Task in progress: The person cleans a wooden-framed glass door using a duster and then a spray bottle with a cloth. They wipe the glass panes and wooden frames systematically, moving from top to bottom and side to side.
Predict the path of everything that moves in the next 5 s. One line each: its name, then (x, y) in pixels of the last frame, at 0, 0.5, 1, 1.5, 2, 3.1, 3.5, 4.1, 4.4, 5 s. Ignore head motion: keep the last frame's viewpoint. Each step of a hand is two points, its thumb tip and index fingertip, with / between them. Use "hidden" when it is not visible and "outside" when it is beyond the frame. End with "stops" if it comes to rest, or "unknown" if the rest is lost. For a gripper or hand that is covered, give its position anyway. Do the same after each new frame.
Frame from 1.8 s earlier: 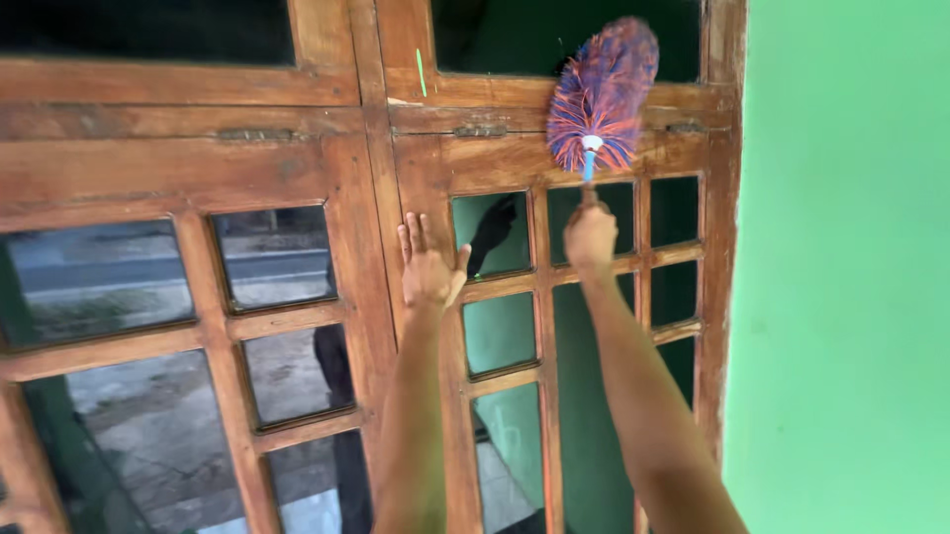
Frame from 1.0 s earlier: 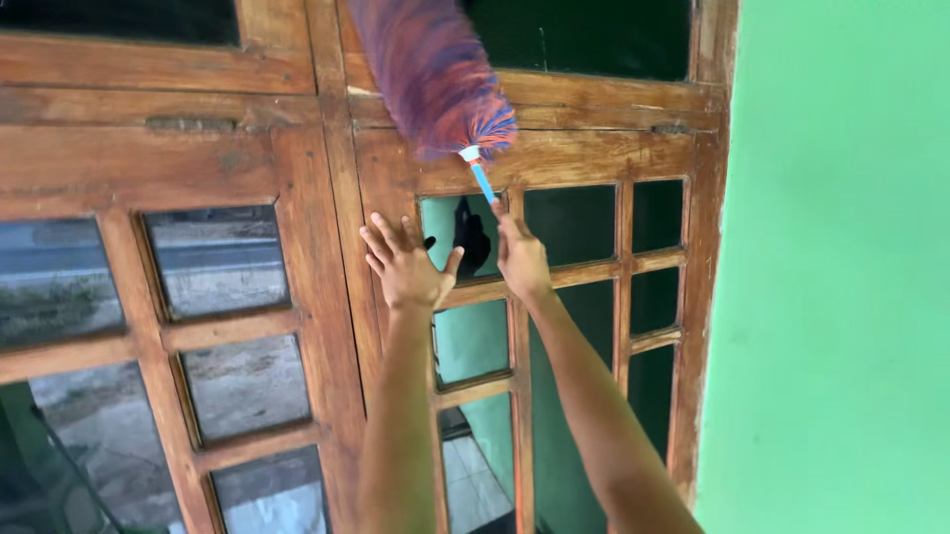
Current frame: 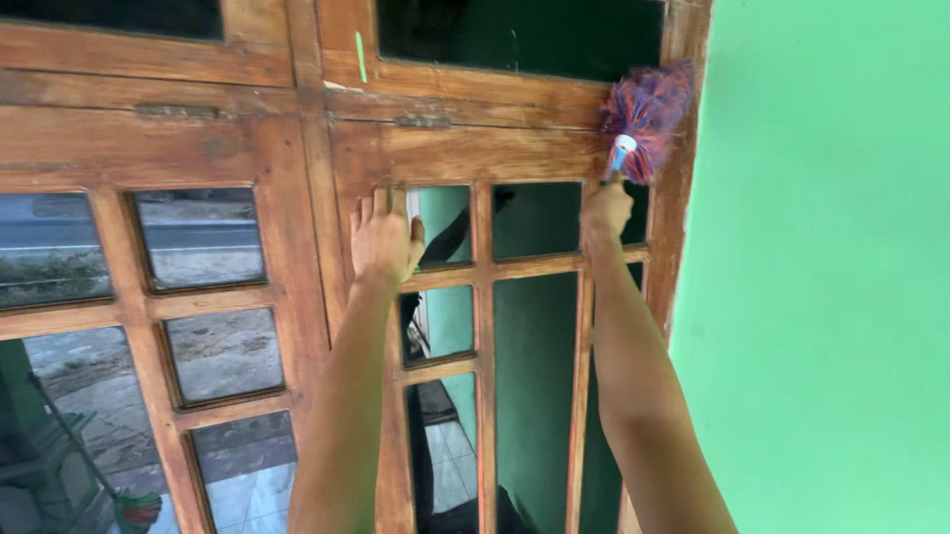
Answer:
purple and orange duster with blue handle: (637, 129) (591, 100) (519, 141) (579, 181) (647, 235) (517, 299) (484, 302) (527, 291) (542, 292) (552, 261)
left hand: (416, 221)/(400, 179) (469, 225)/(461, 185) (495, 217)/(483, 177) (488, 253)/(476, 214) (460, 302)/(448, 262) (412, 331)/(398, 293) (425, 336)/(413, 299) (457, 341)/(445, 303) (463, 347)/(453, 309) (471, 347)/(460, 307)
right hand: (592, 181)/(603, 182) (595, 195)/(599, 174) (566, 260)/(567, 221) (590, 292)/(596, 266) (635, 290)/(645, 278) (579, 405)/(574, 361) (566, 371)/(553, 338) (576, 375)/(571, 331) (559, 364)/(561, 321) (571, 328)/(579, 297)

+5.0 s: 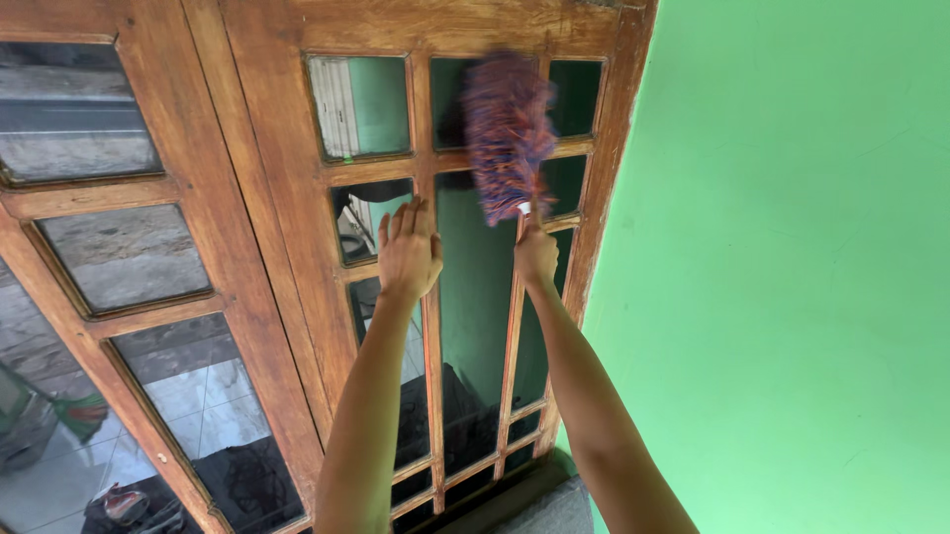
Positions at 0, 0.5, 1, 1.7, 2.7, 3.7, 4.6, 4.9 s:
purple and orange duster with blue handle: (512, 157) (584, 208) (589, 185) (605, 235) (552, 232) (476, 240) (481, 213) (435, 223)
left hand: (433, 239)/(421, 200) (440, 246)/(430, 210) (482, 248)/(472, 214) (482, 250)/(473, 216) (452, 284)/(445, 249) (409, 276)/(401, 241) (370, 286)/(362, 252) (367, 286)/(358, 252)
right hand: (527, 224)/(536, 194) (574, 255)/(592, 237) (581, 223)/(593, 199) (600, 262)/(606, 241) (571, 269)/(569, 253) (537, 268)/(515, 254) (531, 213)/(532, 214) (493, 230)/(494, 233)

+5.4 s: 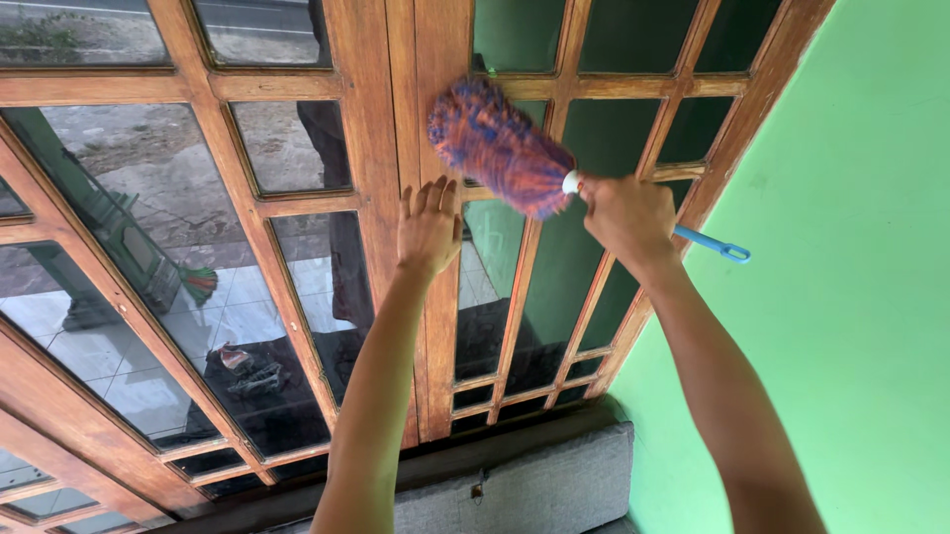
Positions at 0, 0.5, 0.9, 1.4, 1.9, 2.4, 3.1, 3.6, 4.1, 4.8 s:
purple and orange duster with blue handle: (521, 160) (522, 232) (518, 245) (521, 258) (562, 217) (517, 333) (490, 348) (509, 336) (529, 353) (542, 379)
left hand: (456, 218)/(449, 181) (461, 228)/(453, 190) (467, 226)/(459, 189) (464, 232)/(457, 195) (468, 247)/(464, 215) (474, 295)/(469, 268) (477, 336)/(472, 309) (493, 354)/(487, 328) (489, 374)/(481, 349) (492, 395)/(485, 372)
right hand: (588, 195)/(578, 185) (589, 240)/(564, 234) (583, 255)/(562, 257) (582, 244)/(562, 244) (615, 202)/(620, 214) (541, 303)/(544, 305) (512, 322)/(515, 321) (540, 322)/(545, 329) (558, 344)/(569, 345) (555, 372)/(559, 371)

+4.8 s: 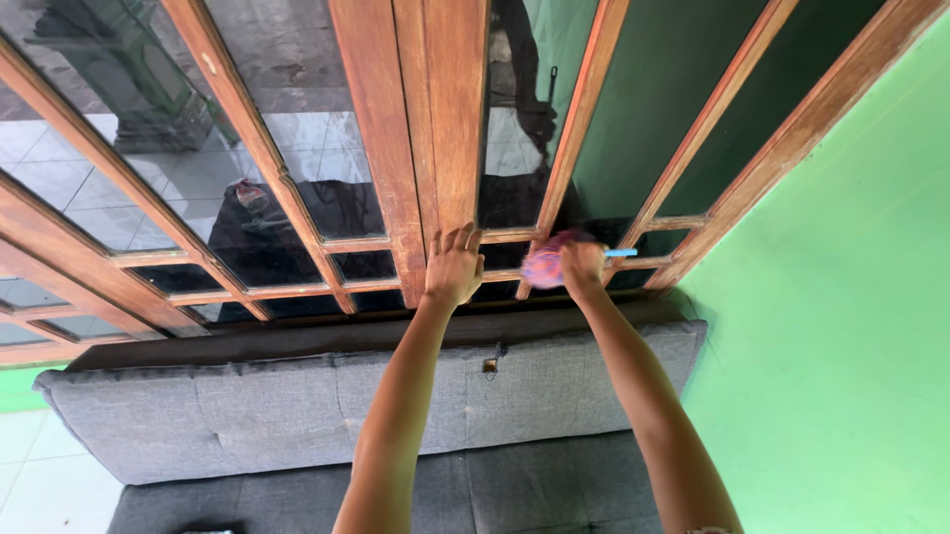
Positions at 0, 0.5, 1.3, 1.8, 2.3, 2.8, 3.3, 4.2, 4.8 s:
purple and orange duster with blue handle: (552, 263) (504, 272) (503, 288) (487, 295) (479, 307) (451, 320) (528, 299) (498, 278) (564, 238)
left hand: (481, 258)/(476, 230) (460, 262)/(458, 234) (427, 275)/(428, 252) (421, 279)/(422, 257) (427, 284)/(427, 262) (430, 293)/(431, 271) (434, 298)/(436, 274) (439, 282)/(443, 258) (433, 273)/(438, 249)
right hand: (569, 256)/(574, 256) (536, 261)/(538, 266) (518, 288)/(524, 293) (493, 297)/(497, 301) (505, 311)/(507, 314) (494, 337)/(488, 328) (516, 319)/(516, 310) (490, 292)/(499, 289) (510, 277)/(523, 267)

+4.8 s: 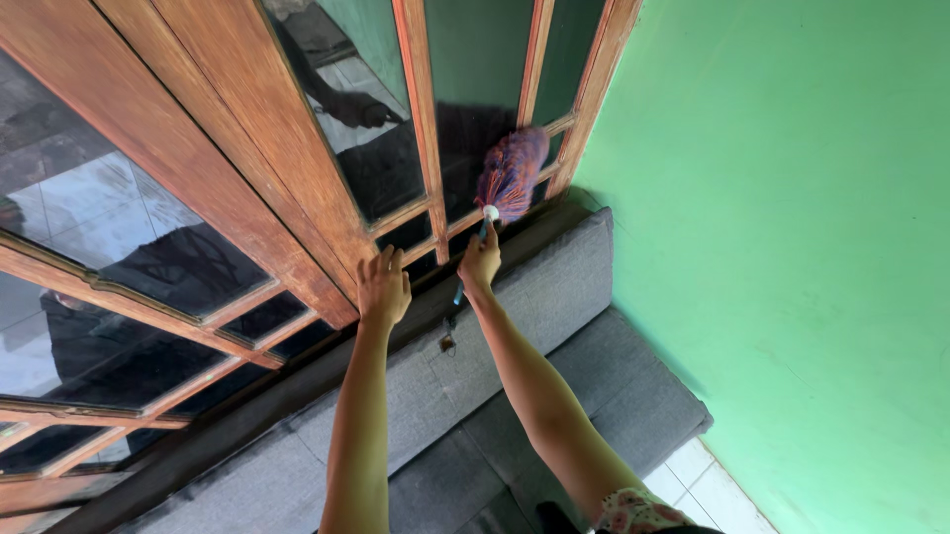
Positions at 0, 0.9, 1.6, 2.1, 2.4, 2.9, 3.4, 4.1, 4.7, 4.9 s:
purple and orange duster with blue handle: (506, 185) (466, 249) (513, 203) (525, 180) (495, 215) (543, 183) (548, 191) (540, 218) (510, 246) (490, 261)
left hand: (405, 273)/(397, 249) (431, 268)/(428, 241) (448, 221)/(447, 193) (444, 233)/(442, 206) (445, 242)/(442, 214) (445, 247)/(442, 220) (463, 257)/(459, 233) (468, 273)/(465, 251) (463, 288)/(461, 266) (450, 291)/(447, 268)
right hand: (475, 243)/(481, 229) (484, 285)/(483, 284) (511, 210)/(510, 202) (522, 206)/(526, 191) (504, 225)/(499, 216) (539, 221)/(542, 205) (550, 227)/(548, 215) (531, 241)/(526, 235) (503, 276)/(498, 266) (519, 275)/(510, 274)

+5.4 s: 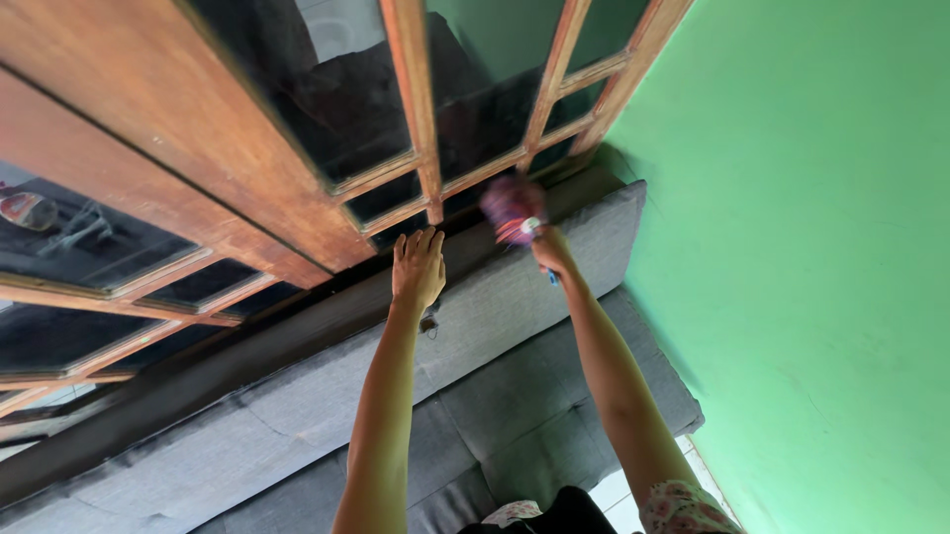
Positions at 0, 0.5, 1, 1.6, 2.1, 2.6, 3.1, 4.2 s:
purple and orange duster with blue handle: (517, 214) (553, 188) (550, 199) (477, 235) (406, 306) (552, 272) (432, 378) outside
left hand: (440, 258)/(440, 233) (433, 265)/(433, 241) (426, 270)/(425, 244) (395, 286)/(391, 263) (393, 301)/(388, 277) (376, 350)/(369, 329) (390, 431)/(377, 418) outside
right hand: (536, 241)/(527, 230) (546, 219)/(540, 220) (545, 230)/(544, 221) (499, 240)/(496, 233) (431, 325)/(426, 318) (550, 294)/(560, 279) (495, 407)/(494, 399) outside

